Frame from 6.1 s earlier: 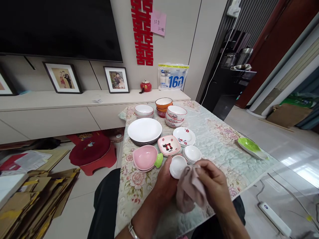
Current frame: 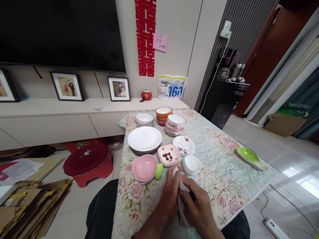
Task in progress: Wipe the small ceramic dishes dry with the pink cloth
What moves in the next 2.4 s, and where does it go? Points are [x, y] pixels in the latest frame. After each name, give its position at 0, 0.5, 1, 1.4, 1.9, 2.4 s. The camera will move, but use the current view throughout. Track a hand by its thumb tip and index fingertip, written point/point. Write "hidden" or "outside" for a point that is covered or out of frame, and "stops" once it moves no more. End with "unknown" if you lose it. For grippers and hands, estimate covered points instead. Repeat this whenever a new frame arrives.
pink cloth: [182, 198] [181, 204] [180, 205] [180, 206] [182, 211] [178, 206]
left hand: [177, 170]/[179, 166] [177, 167]/[184, 176] [174, 166]/[183, 173] [176, 169]/[182, 171] [172, 166]/[180, 173] [176, 167]/[182, 174]
right hand: [183, 190]/[178, 185] [181, 180]/[173, 181] [179, 178]/[175, 177] [181, 180]/[175, 181] [177, 186]/[172, 189] [181, 179]/[176, 182]

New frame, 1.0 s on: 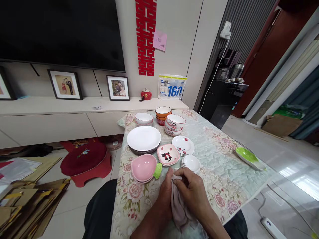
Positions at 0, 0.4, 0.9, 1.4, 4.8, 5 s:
pink cloth: [179, 204] [180, 205] [182, 210] [177, 206] [181, 212] [180, 213]
right hand: [178, 178]/[174, 177] [180, 180]/[175, 181] [176, 186]/[172, 189] [181, 178]/[176, 181] [182, 190]/[177, 182] [183, 191]/[176, 183]

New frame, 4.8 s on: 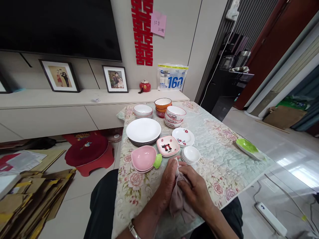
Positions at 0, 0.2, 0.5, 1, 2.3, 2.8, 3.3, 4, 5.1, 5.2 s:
small white ceramic dish: [177, 165] [180, 166] [183, 168] [180, 168] [184, 171] [186, 169] [185, 168] hidden [187, 166] [187, 170]
pink cloth: [179, 199] [179, 200] [190, 196] [187, 192] [189, 195] [191, 191] [190, 190] [184, 181] [195, 188] [196, 189]
right hand: [181, 179]/[176, 172] [182, 180]/[176, 173] [190, 171]/[187, 167] [191, 170]/[190, 163] [193, 173]/[193, 165] [195, 170]/[190, 160] [195, 169]/[190, 160] [190, 172]/[184, 164] [198, 164]/[197, 161] [199, 164]/[197, 161]

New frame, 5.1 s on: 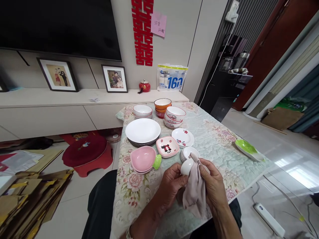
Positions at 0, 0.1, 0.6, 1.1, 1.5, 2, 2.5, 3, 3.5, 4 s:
small white ceramic dish: [187, 167] [187, 171] [184, 168] [181, 164] [183, 165] [186, 167] [187, 167] [187, 166] [185, 167] [185, 163]
pink cloth: [195, 189] [196, 190] [183, 180] [185, 184] [187, 188] [190, 190] [193, 191] [194, 193] [188, 192] [187, 192]
left hand: [191, 176]/[187, 175] [193, 176]/[190, 177] [189, 173]/[189, 166] [188, 171]/[187, 164] [188, 173]/[186, 166] [191, 176]/[188, 170] [191, 176]/[189, 171] [188, 172]/[189, 167] [185, 172]/[183, 168] [185, 167]/[186, 163]
right hand: [198, 165]/[197, 162] [199, 165]/[196, 162] [188, 173]/[180, 165] [192, 172]/[188, 162] [192, 166]/[192, 154] [193, 165]/[191, 155] [198, 163]/[194, 155] [196, 170]/[195, 157] [195, 168]/[188, 165] [192, 172]/[189, 169]

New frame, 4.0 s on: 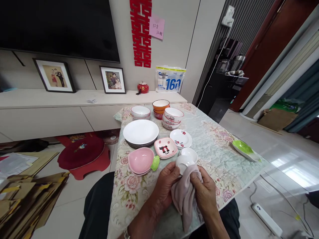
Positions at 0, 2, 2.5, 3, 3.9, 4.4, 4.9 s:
small white ceramic dish: [183, 165] [178, 167] hidden hidden [174, 165] [172, 166] [174, 168]
pink cloth: [185, 194] [178, 205] [179, 199] [180, 197] [174, 184] [174, 197] [177, 201]
right hand: [190, 173]/[187, 170] [180, 176]/[176, 178] [180, 170]/[177, 168] [179, 176]/[171, 174] [178, 171]/[172, 168] [174, 182]/[165, 175] [180, 181]/[173, 177]

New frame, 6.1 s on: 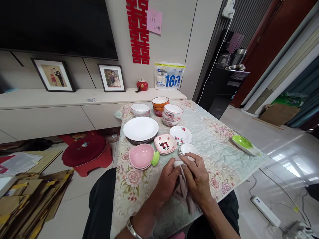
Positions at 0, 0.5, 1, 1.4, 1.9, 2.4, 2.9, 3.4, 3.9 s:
pink cloth: [184, 187] [185, 185] [188, 183] [192, 183] [184, 180] [186, 183] [186, 176] [189, 178] [189, 177]
left hand: [183, 165]/[184, 163] [185, 167]/[186, 167] [185, 167]/[187, 166] [190, 173]/[186, 167] [187, 172]/[180, 172] [185, 171]/[182, 168] [182, 166]/[180, 162] [184, 168]/[181, 167] [182, 168]/[180, 165]
right hand: [186, 164]/[180, 156] [189, 158]/[186, 151] [194, 155]/[189, 153] [196, 154]/[191, 154] [183, 162]/[184, 151] [186, 157]/[182, 152] [186, 149]/[180, 148] [189, 152]/[185, 150] [188, 154]/[182, 148]

